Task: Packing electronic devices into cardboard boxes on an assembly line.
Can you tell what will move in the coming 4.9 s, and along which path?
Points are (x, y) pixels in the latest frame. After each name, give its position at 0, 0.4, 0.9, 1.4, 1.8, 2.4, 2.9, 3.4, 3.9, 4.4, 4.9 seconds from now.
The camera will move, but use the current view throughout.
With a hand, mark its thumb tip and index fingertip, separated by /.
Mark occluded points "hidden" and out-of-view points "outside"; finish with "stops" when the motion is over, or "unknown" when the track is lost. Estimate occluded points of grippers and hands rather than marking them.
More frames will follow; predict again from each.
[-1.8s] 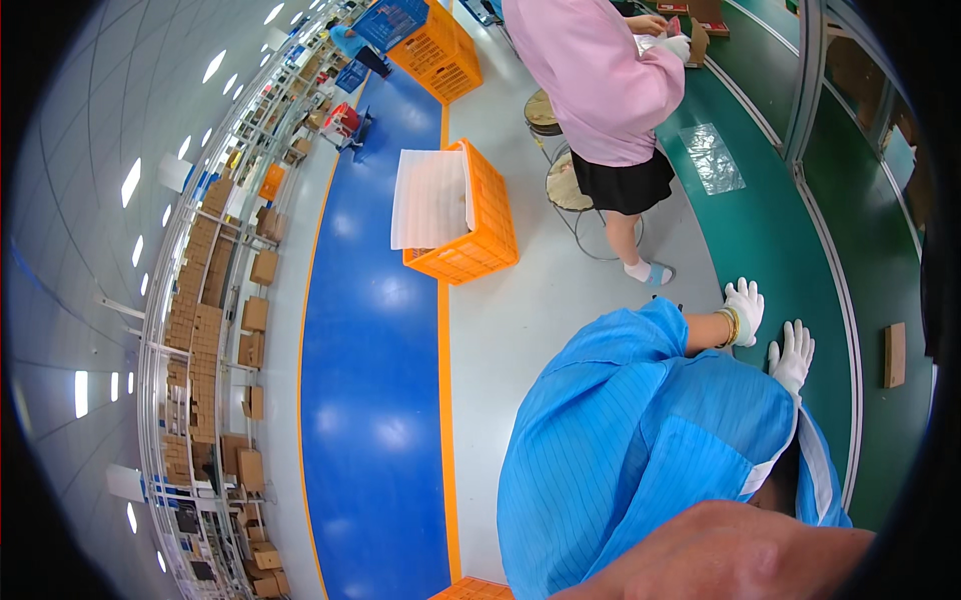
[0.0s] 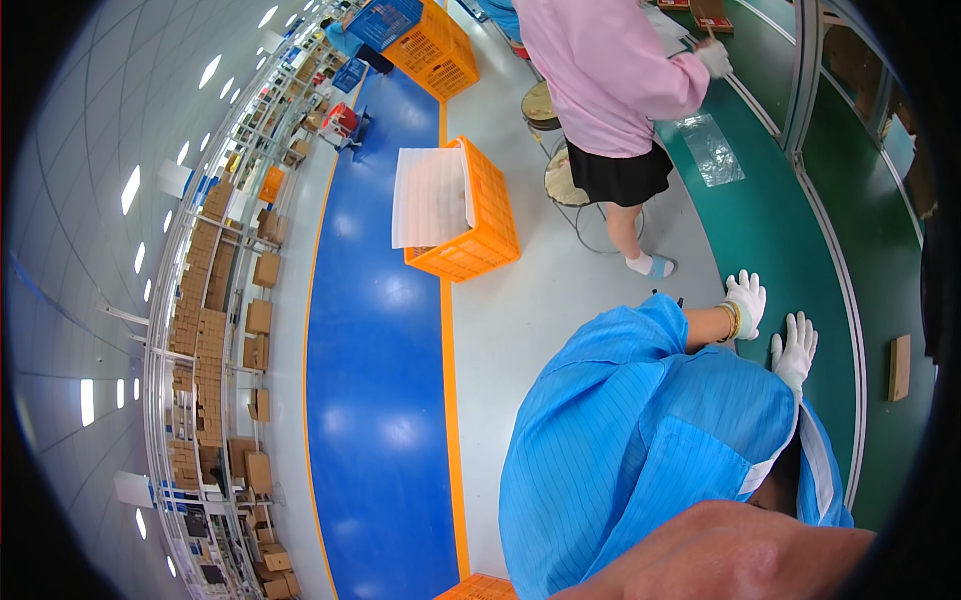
small brown cardboard box with device: (690, 33) (690, 33) (690, 33) (801, 273) (784, 280) (795, 284) (803, 275) (807, 277) (813, 280) (815, 278) (829, 265)
left hand: (752, 336)/(757, 285) (752, 335)/(758, 294) (765, 242)/(748, 207) (788, 272)/(784, 246) (777, 246)/(777, 232) (783, 263)/(780, 261) (783, 263)/(774, 253) (780, 264)/(773, 257) (779, 260)/(774, 252) (770, 250)/(771, 248) (767, 265)/(775, 250)

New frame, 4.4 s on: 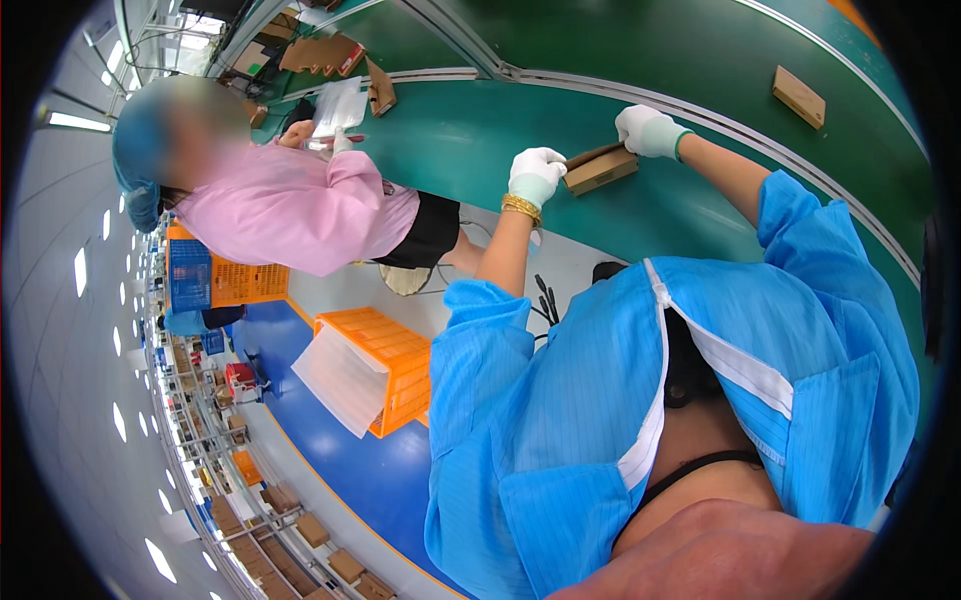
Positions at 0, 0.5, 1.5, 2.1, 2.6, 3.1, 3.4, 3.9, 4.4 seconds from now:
small brown cardboard box with device: (601, 168) (593, 155) (583, 202) (691, 66) stops
small brown cardboard box with device: (380, 90) (380, 90) (380, 90) (380, 90) (380, 90) (380, 90) (380, 90) (631, 145) (619, 146)
left hand: (562, 167)/(562, 164) (572, 181)/(565, 164) (595, 192)/(568, 143) (610, 240)/(578, 216) (614, 241)/(579, 208) (608, 244)/(577, 213) (566, 223)/(548, 218) (612, 171)/(600, 170) (529, 170)/(556, 167)
right hand: (636, 140)/(630, 142) (634, 155)/(627, 141) (643, 157)/(626, 134) (652, 160)/(642, 129) (645, 177)/(638, 149) unknown

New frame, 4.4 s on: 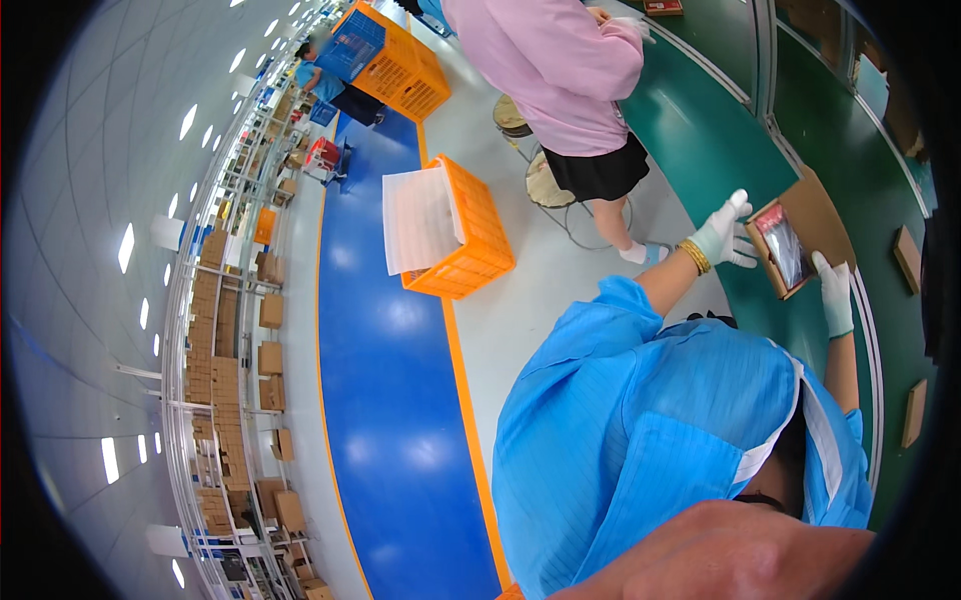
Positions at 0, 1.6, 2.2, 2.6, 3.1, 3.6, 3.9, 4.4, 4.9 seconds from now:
small brown cardboard box with device: (787, 244) (777, 267) (779, 243) (799, 266) (786, 273) (785, 270) (784, 268) (790, 271) (792, 275)
left hand: (742, 192)/(750, 211) (752, 229)/(756, 216) (752, 248)/(758, 202) (779, 255)/(779, 239) (771, 260)/(770, 251) (762, 255)/(762, 244) (761, 250)/(760, 241) (757, 248)/(759, 242) (762, 267)/(765, 245)
right hand: (819, 253)/(816, 245) (789, 289)/(800, 254) (787, 266)/(796, 243) (800, 289)/(811, 264) (821, 279)/(823, 275) (820, 278)/(815, 276) (813, 281)/(811, 277) (817, 283)/(814, 281) (814, 297)/(820, 275)

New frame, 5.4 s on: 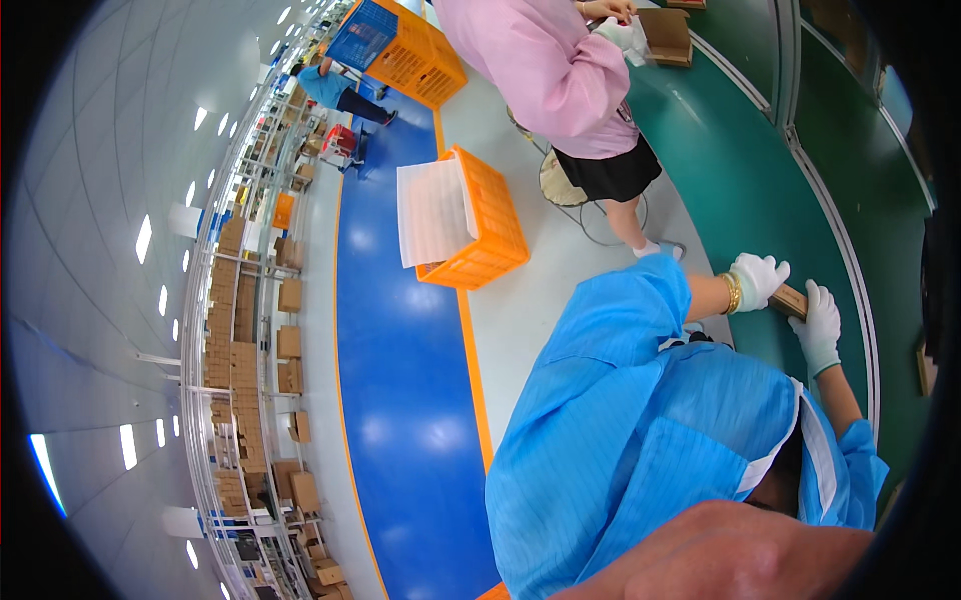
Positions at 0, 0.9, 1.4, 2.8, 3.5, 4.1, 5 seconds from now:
small brown cardboard box with device: (788, 301) (919, 327) stops
small brown cardboard box with device: (667, 37) (667, 37) (667, 37) (667, 37) (667, 37) (667, 37) (773, 284)
left hand: (760, 303)/(773, 275) (743, 321)/(751, 260) (742, 330)/(747, 269) (738, 326)/(743, 265) unknown
right hand: (796, 323)/(809, 284) (869, 312)/(880, 272) unknown

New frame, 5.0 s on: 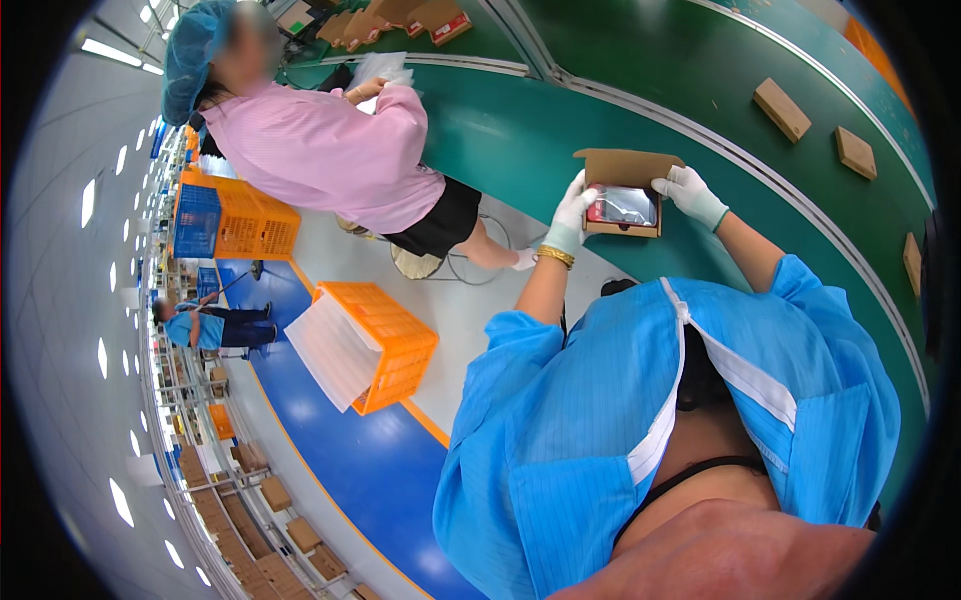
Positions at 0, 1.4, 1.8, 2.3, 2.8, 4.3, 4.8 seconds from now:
small brown cardboard box with device: (623, 204) (626, 176) (623, 179) (620, 162) (620, 157) (675, 60) (675, 60)
left hand: (594, 190)/(587, 172) (602, 180)/(596, 172) (588, 180)/(587, 175) (594, 197)/(588, 180) (602, 206)/(598, 176) (602, 231)/(582, 200) (601, 230)/(581, 195)

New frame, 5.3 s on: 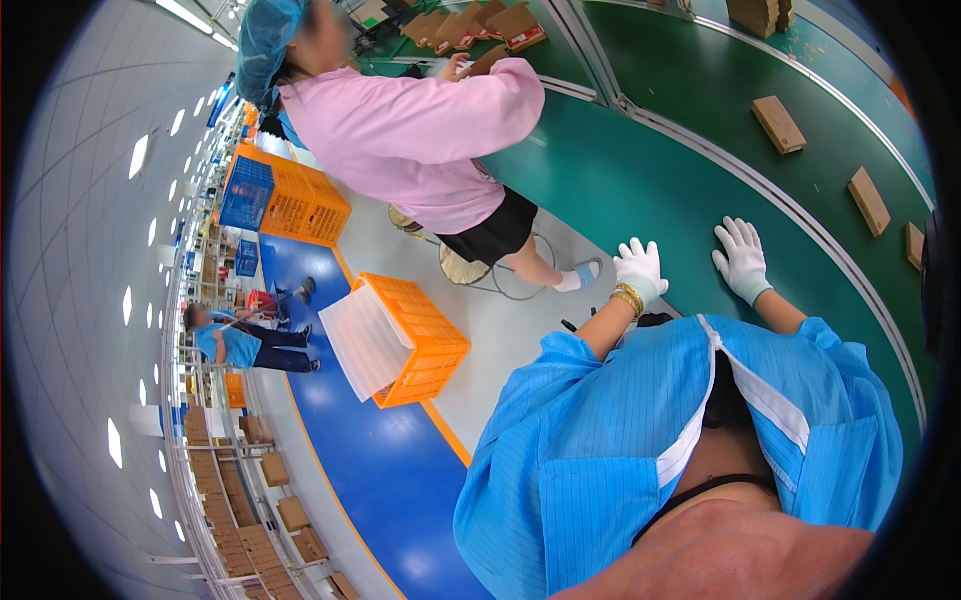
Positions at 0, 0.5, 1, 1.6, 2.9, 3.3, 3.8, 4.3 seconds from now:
small brown cardboard box with device: (486, 60) (486, 60) (486, 60) (486, 60) (671, 196) (681, 196) stops
left hand: (662, 285)/(647, 244) (660, 282)/(645, 241) (659, 280)/(644, 239) (631, 238)/(605, 216) (662, 206)/(667, 193) (664, 207)/(670, 201) (663, 210)/(659, 201) (662, 207)/(658, 200)

